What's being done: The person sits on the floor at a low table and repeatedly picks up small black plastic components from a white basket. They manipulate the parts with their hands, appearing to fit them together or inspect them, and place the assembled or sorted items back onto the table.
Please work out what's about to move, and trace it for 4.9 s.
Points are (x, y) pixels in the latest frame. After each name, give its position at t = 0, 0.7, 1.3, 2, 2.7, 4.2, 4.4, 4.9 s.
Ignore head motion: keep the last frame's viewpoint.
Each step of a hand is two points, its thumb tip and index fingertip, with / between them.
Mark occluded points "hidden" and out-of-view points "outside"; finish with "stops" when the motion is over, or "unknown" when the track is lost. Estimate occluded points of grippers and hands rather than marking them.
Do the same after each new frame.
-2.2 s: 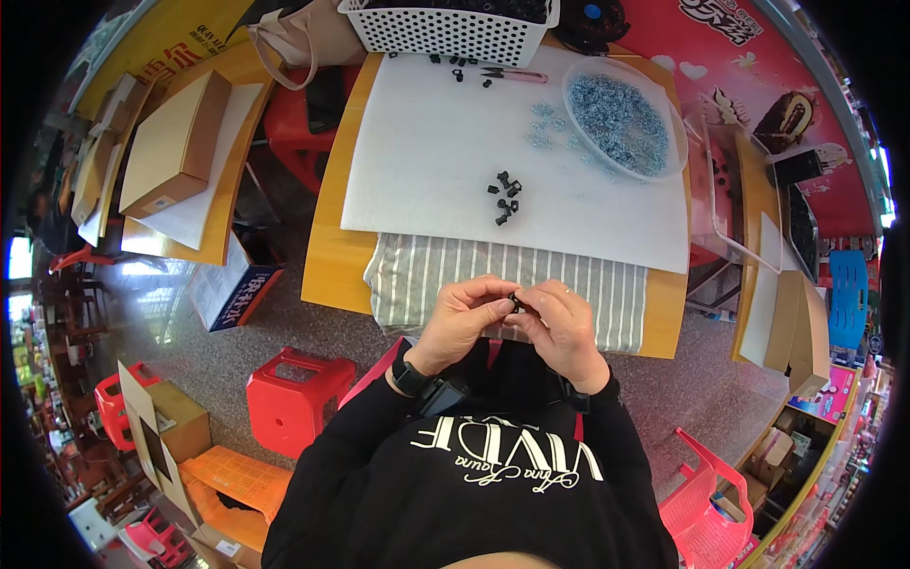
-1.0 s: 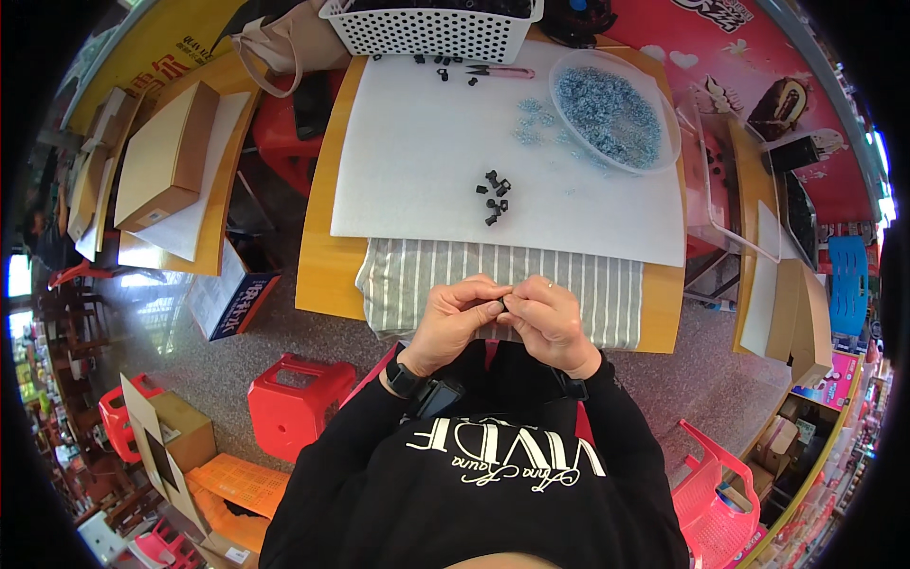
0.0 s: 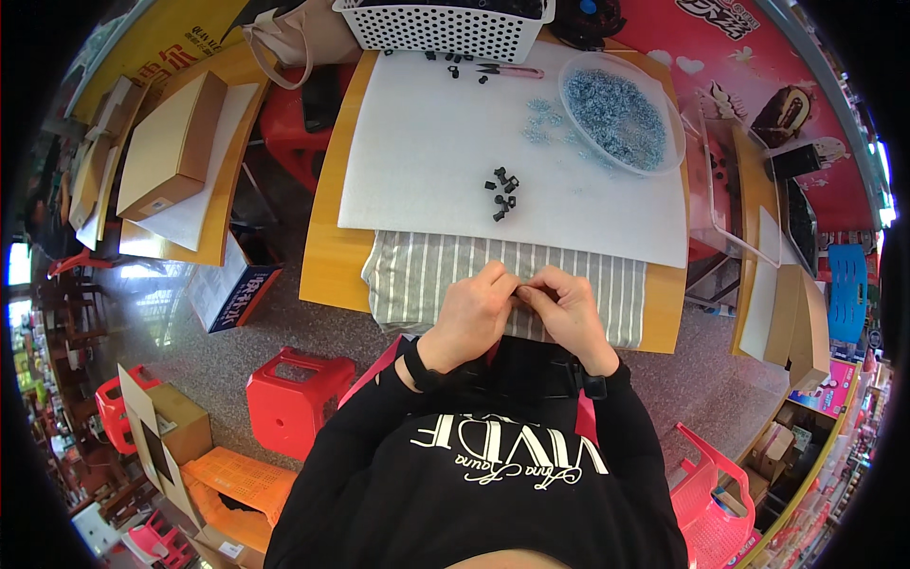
small black plastic insert: hidden hidden hidden hidden (517, 223) (539, 224) stops
left hand: (509, 299)/(516, 287) (512, 298)/(520, 287) (508, 297)/(516, 288) (501, 298)/(497, 287) (502, 303)/(498, 290) (481, 27)/(462, 3) (472, 27)/(456, 3) outside
right hand: (523, 290)/(526, 292) (524, 294)/(525, 291) (518, 299)/(527, 297) (740, 194)/(740, 188) (521, 231)/(525, 219) (581, 255)/(586, 243) (574, 260)/(580, 247) (585, 280)/(591, 267)

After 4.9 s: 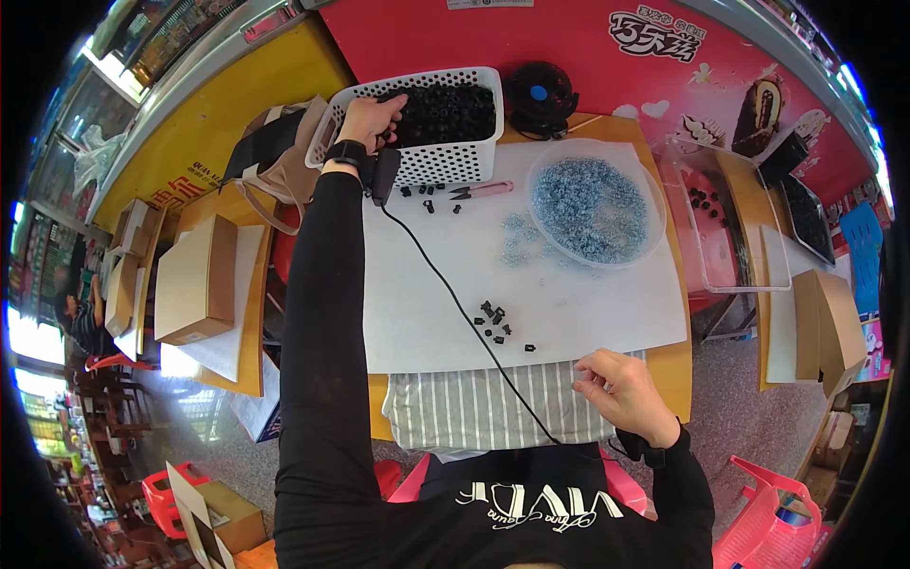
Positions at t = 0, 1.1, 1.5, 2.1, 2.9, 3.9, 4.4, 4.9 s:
handful of black plastic parts: (388, 128) (458, 285) (457, 290) (441, 312) stops
left hand: (407, 96)/(397, 113) (475, 293)/(458, 284) (471, 307)/(459, 281) (438, 386)/(438, 365) (507, 416)/(513, 410) (496, 412)/(504, 406) (501, 407)/(507, 399) (490, 404)/(497, 396)
right hand: (581, 387)/(585, 373) (574, 449)/(577, 433) (572, 455)/(577, 439) (558, 382)/(564, 368) (541, 335)/(543, 323) (547, 279)/(543, 268) (527, 382)/(529, 376) (479, 322)/(475, 315)

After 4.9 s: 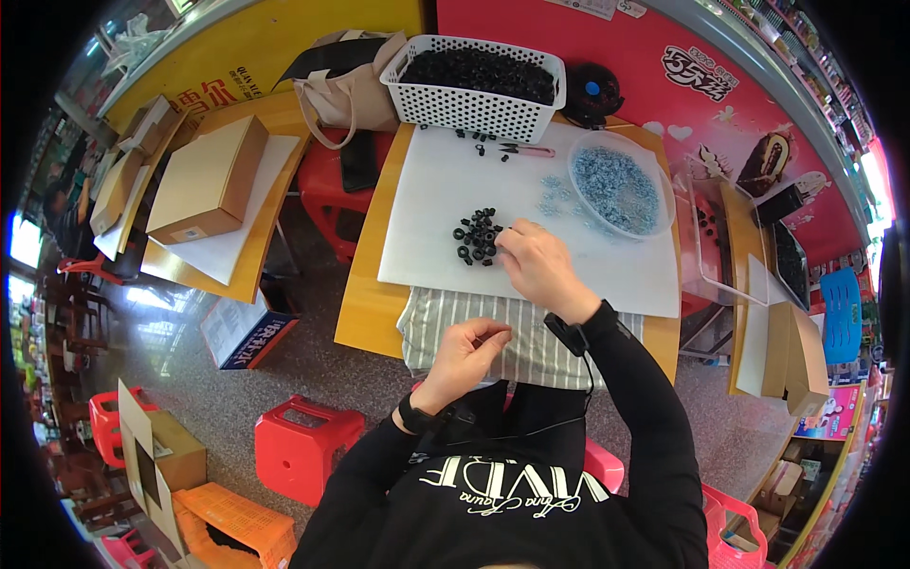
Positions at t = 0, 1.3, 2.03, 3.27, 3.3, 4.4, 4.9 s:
black plastic ring cap: hidden (534, 347) (521, 344) (513, 338) (513, 340) (524, 344) (514, 333)
left hand: (503, 337)/(509, 333) (481, 270)/(477, 263) (519, 354)/(527, 333) (508, 342)/(520, 330) (508, 343)/(519, 333) (510, 342)/(528, 338) (503, 330)/(518, 332)
right hand: (509, 256)/(507, 249) (537, 357)/(536, 353) (533, 346)/(533, 345) (528, 347)/(530, 344) (528, 346)/(529, 344) (527, 353)/(532, 344) (563, 304)/(564, 289)

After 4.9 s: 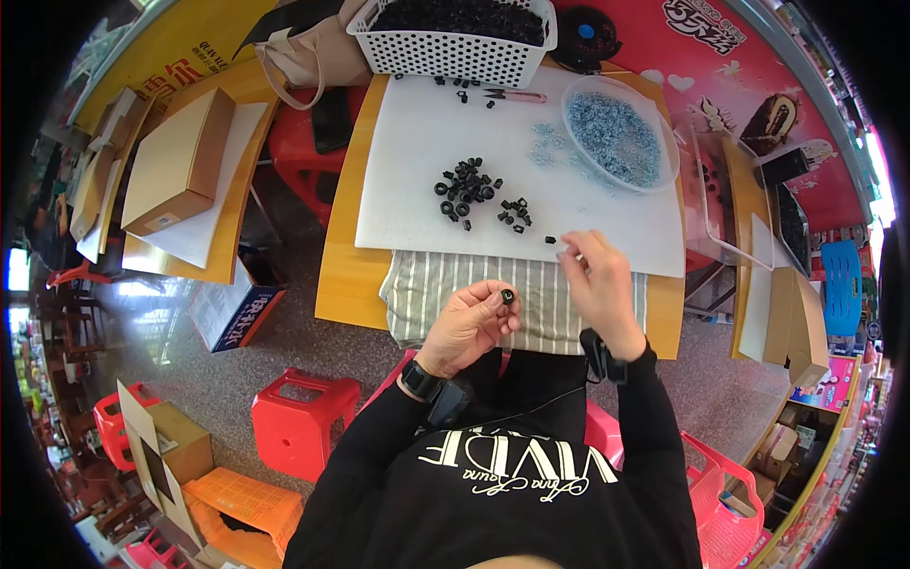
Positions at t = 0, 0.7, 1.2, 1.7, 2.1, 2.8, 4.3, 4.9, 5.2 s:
small black plastic insert: (549, 239) (546, 290) (545, 292) (551, 294) (543, 308) (530, 311) hidden hidden hidden
black plastic ring cap: (508, 296) (509, 297) (509, 297) (510, 298) (511, 300) (523, 313) hidden (519, 328) (519, 331)
left hand: (496, 293)/(512, 295) (498, 295)/(511, 296) (497, 295)/(511, 296) (498, 296)/(512, 297) (501, 299)/(513, 297) (512, 313)/(523, 306) (510, 309)/(519, 322) (516, 312)/(512, 331) (513, 315)/(509, 333)
right hand: (561, 263)/(562, 247) (545, 298)/(549, 292) (543, 298)/(551, 295) (571, 289)/(574, 283) (547, 309)/(551, 302) (532, 320)/(535, 314) (515, 341)/(515, 308) (515, 340)/(518, 316) (515, 341)/(515, 319)

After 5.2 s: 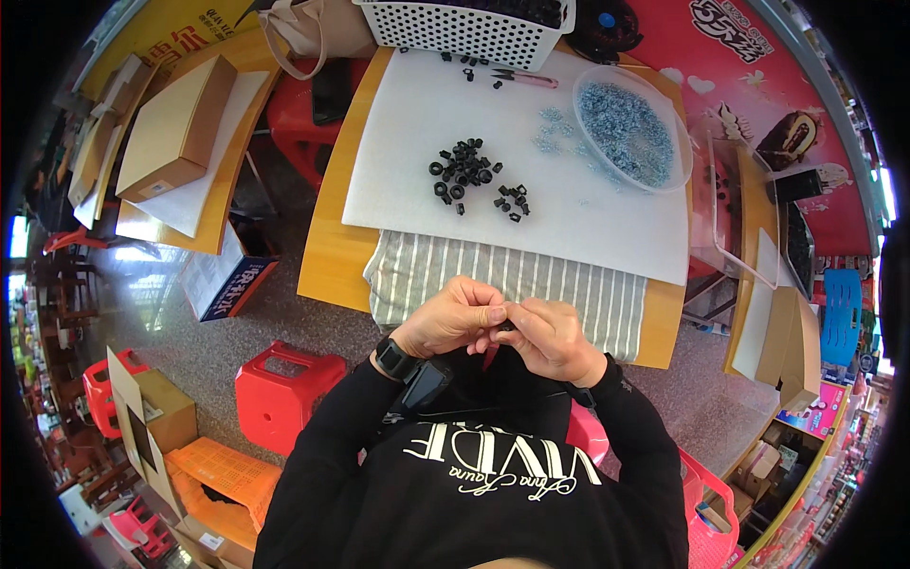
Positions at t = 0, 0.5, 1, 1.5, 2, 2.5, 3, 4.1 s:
black plastic ring cap: (506, 324) hidden hidden hidden (535, 285) (526, 303) (526, 301) (525, 308)
left hand: (502, 307)/(496, 325) (522, 299)/(530, 300) (519, 306)/(528, 294) (519, 308)/(528, 295) (527, 282)/(529, 275) (513, 294)/(534, 299) (511, 300)/(533, 284) (516, 311)/(529, 298)
right hand: (502, 334)/(504, 312) (533, 309)/(531, 290) (537, 316)/(535, 288) (534, 311)/(535, 290) (538, 303)/(536, 279) (528, 319)/(529, 289) (533, 315)/(542, 308) (534, 314)/(530, 320)

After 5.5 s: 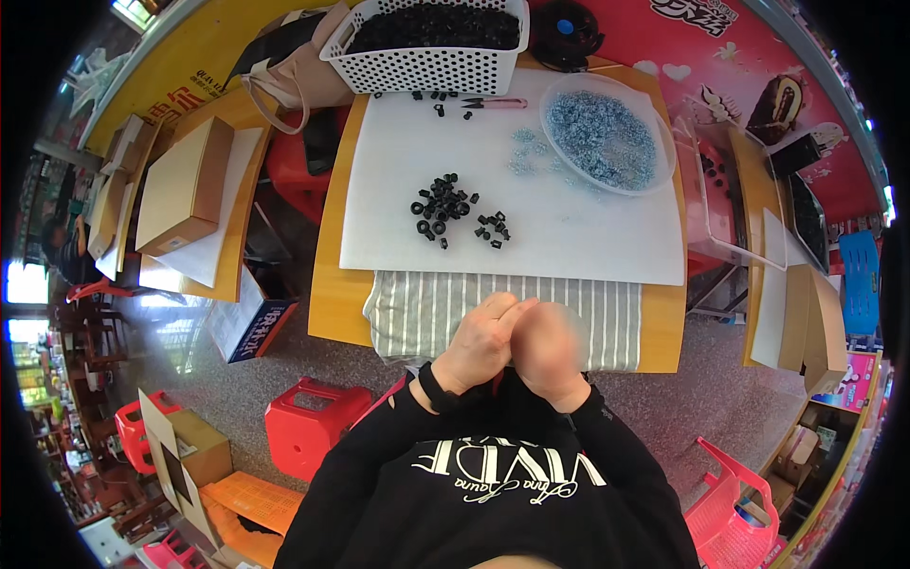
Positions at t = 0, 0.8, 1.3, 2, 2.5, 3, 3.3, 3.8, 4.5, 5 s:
black plastic ring cap: hidden hidden hidden (511, 318) (511, 314) (511, 316) (472, 290) (498, 307) (502, 313) (506, 323)
left hand: (516, 321)/(536, 300) (515, 319)/(539, 290) (515, 323)/(535, 292) (501, 314)/(512, 295) (501, 313)/(517, 297) (506, 322)/(518, 311) (466, 289)/(483, 282) (485, 301)/(498, 291) (490, 310)/(500, 299) (500, 319)/(508, 282)
right hand: (521, 331)/(522, 315) (530, 315)/(529, 311) (528, 316)/(526, 314) (517, 330)/(520, 327) (520, 322)/(524, 324) (515, 331)/(518, 331) (531, 325)/(532, 329) (507, 324)/(511, 318) (504, 324)/(517, 326) (503, 337)/(506, 309)

